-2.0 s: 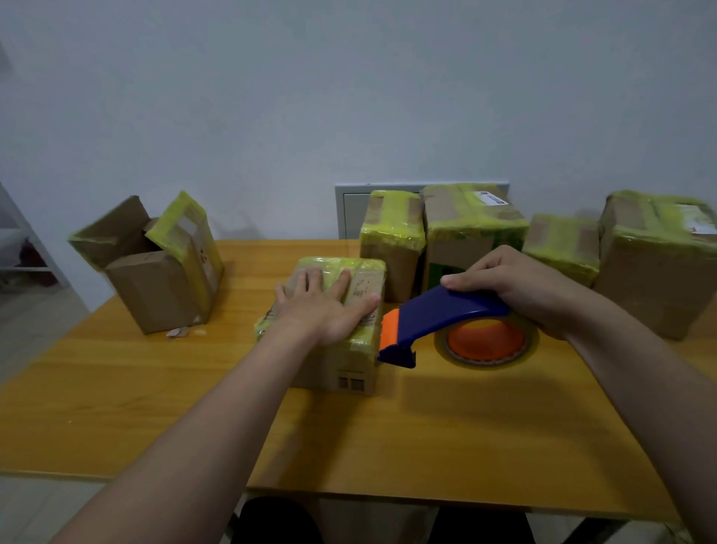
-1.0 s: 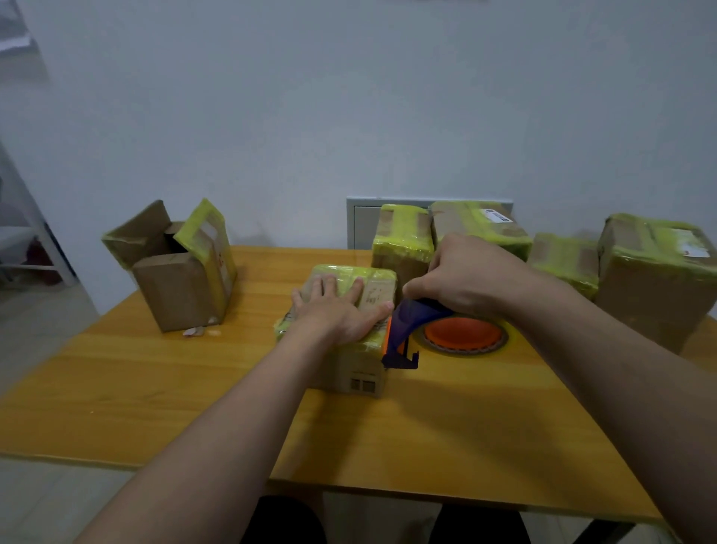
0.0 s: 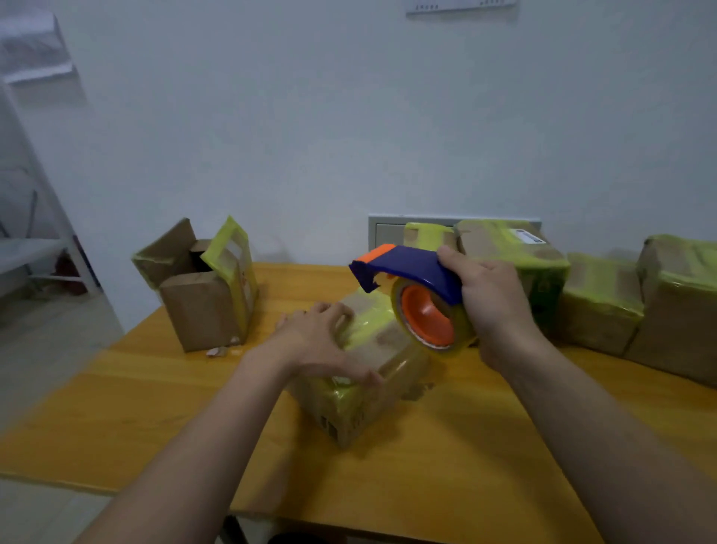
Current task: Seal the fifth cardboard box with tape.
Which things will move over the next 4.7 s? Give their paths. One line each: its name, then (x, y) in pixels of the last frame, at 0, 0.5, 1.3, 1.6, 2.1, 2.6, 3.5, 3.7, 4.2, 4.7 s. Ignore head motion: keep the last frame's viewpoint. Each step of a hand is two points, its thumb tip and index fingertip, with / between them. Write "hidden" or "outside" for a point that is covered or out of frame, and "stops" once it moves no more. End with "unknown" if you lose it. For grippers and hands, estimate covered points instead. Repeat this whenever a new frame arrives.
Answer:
blue and orange tape dispenser: (417, 289) (398, 271) (397, 282) stops
left hand: (382, 378)/(354, 316) (350, 308)/(360, 298) (326, 302)/(342, 299) (319, 303)/(333, 293) (331, 316)/(328, 284) (312, 321)/(302, 297) (315, 390)/(319, 373) (314, 387)/(313, 380) (325, 340)/(309, 325) (329, 326)/(296, 353)
right hand: (439, 245)/(434, 287) (404, 263)/(398, 276) stops

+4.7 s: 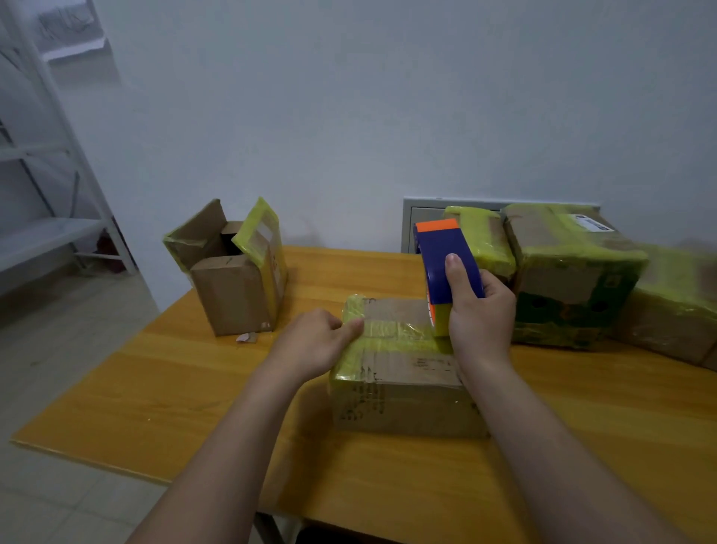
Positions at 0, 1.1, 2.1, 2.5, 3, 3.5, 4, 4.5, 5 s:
blue and orange tape dispenser: (447, 274) (447, 272) (433, 270) (407, 289) (393, 280) (451, 269) (468, 326) (456, 340) (448, 333)
flat yellow-taped cardboard box with QR codes: (407, 367) (408, 367) (385, 370) (366, 394) (356, 384) (360, 365) (370, 375) (375, 306) (395, 274)
left hand: (364, 317)/(329, 345) (366, 285)/(367, 305) (300, 315)/(306, 340) (356, 379)/(360, 365) (367, 399)/(367, 383) (432, 421)/(409, 400) (373, 412)/(345, 343) (374, 333)/(349, 289) (398, 299)/(371, 266)
right hand: (455, 257)/(445, 271) (458, 258)/(444, 276) (455, 255)/(435, 269) (430, 274)/(412, 288) (411, 265)/(399, 282) (469, 262)/(448, 280) (488, 320)/(467, 340) (472, 335)/(456, 343) (460, 337)/(445, 346)

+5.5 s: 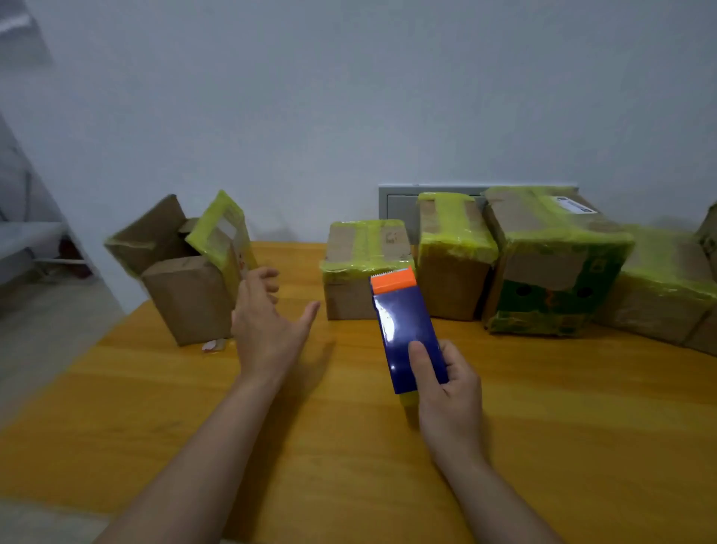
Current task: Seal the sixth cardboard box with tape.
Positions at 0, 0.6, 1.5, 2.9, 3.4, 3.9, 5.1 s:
blue and orange tape dispenser: (407, 335) (394, 340) (470, 325) (463, 261) (438, 241) (420, 263) (424, 258)
yellow-taped cardboard box with white stripe and red logo: (193, 271) (191, 269) (286, 328) (418, 365) (418, 358) (421, 348) (421, 348)
left hand: (317, 302)/(274, 272) (232, 266)/(151, 259) (239, 376)/(164, 314) (331, 307)/(323, 319) (332, 317)/(315, 295) (330, 269)/(336, 251) (338, 284)/(349, 295)
right hand: (413, 337)/(407, 357) (404, 345)/(394, 350) (534, 308)/(499, 347) (512, 218)/(478, 243) (460, 190)/(456, 231) (420, 214)/(438, 248) (437, 211)/(435, 245)

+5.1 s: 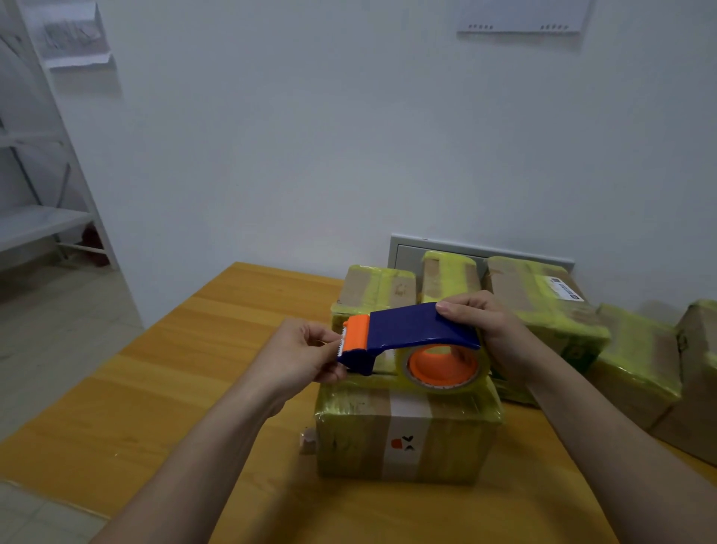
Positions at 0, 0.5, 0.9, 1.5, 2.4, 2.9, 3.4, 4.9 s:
blue and orange tape dispenser: (417, 341) (432, 338) (433, 342) (430, 342) (458, 344) (466, 355) (506, 364) (470, 367)
yellow-taped cardboard box with white stripe and red logo: (406, 417) (406, 417) (406, 417) (406, 413) (399, 419) (400, 423) (395, 424) (343, 405)
left hand: (343, 343)/(351, 354) (329, 355)/(332, 359) (331, 353)/(335, 361) (336, 348)/(327, 311) (359, 340)/(354, 350) (384, 338)/(377, 339) (386, 338)/(369, 351) (390, 330)/(373, 354)
right hand: (432, 304)/(427, 331) (445, 301)/(443, 326) (421, 299)/(426, 319) (414, 300)/(426, 324) (442, 298)/(451, 321) (452, 310)/(452, 330) (490, 316)/(504, 340) (463, 322)/(473, 353)

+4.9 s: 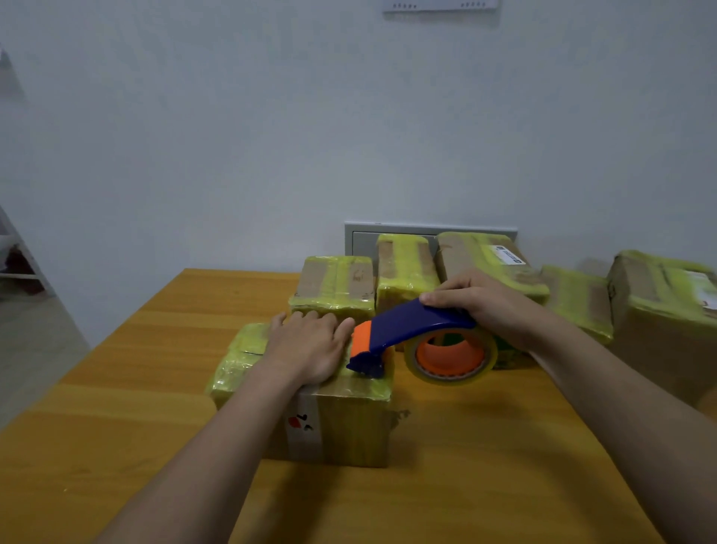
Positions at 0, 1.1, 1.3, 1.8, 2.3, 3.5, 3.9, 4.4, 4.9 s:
blue and orange tape dispenser: (423, 338) (472, 341) (466, 336) (468, 342) (487, 343) (464, 348) (442, 305) (366, 277) (353, 283)
left hand: (347, 314)/(333, 340) (379, 320)/(359, 340) (383, 321)/(360, 343) (384, 321)/(359, 347) (386, 321)/(360, 345) (408, 355)/(380, 339) (381, 324)/(367, 308) (354, 340)/(314, 329) (300, 302)/(279, 303)
right hand: (412, 295)/(425, 324) (454, 293)/(472, 322) (425, 292)/(468, 308) (434, 296)/(472, 315) (460, 299)/(487, 326) (442, 307)/(477, 335) (460, 264)/(457, 292) (399, 258)/(374, 269) (383, 267)/(367, 273)

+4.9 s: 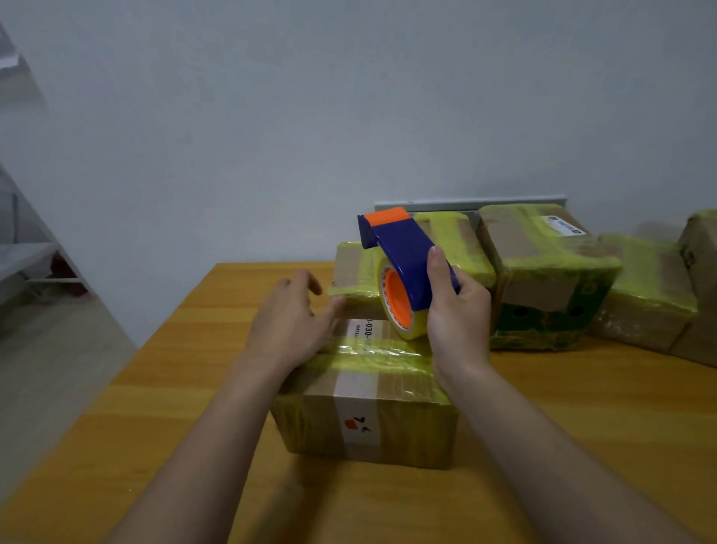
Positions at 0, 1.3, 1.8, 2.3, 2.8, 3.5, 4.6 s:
blue and orange tape dispenser: (406, 269) (414, 269) (435, 263) (471, 275) (490, 284) (406, 330) (352, 311)
yellow-taped cardboard box with white stripe and red logo: (365, 393) (363, 390) (364, 393) (365, 394) (358, 395) (305, 362) (292, 374)
left hand: (344, 293)/(322, 295) (317, 338)/(286, 307) (470, 412)/(415, 326) (479, 404)/(470, 344) (477, 420)/(462, 351) (275, 387)/(316, 355) (266, 304)/(290, 305)
right hand: (441, 249)/(419, 257) (449, 254)/(432, 257) (477, 248)/(444, 261) (519, 258)/(481, 267) (545, 261)/(507, 270) (416, 290)/(415, 319) (379, 274)/(364, 298)

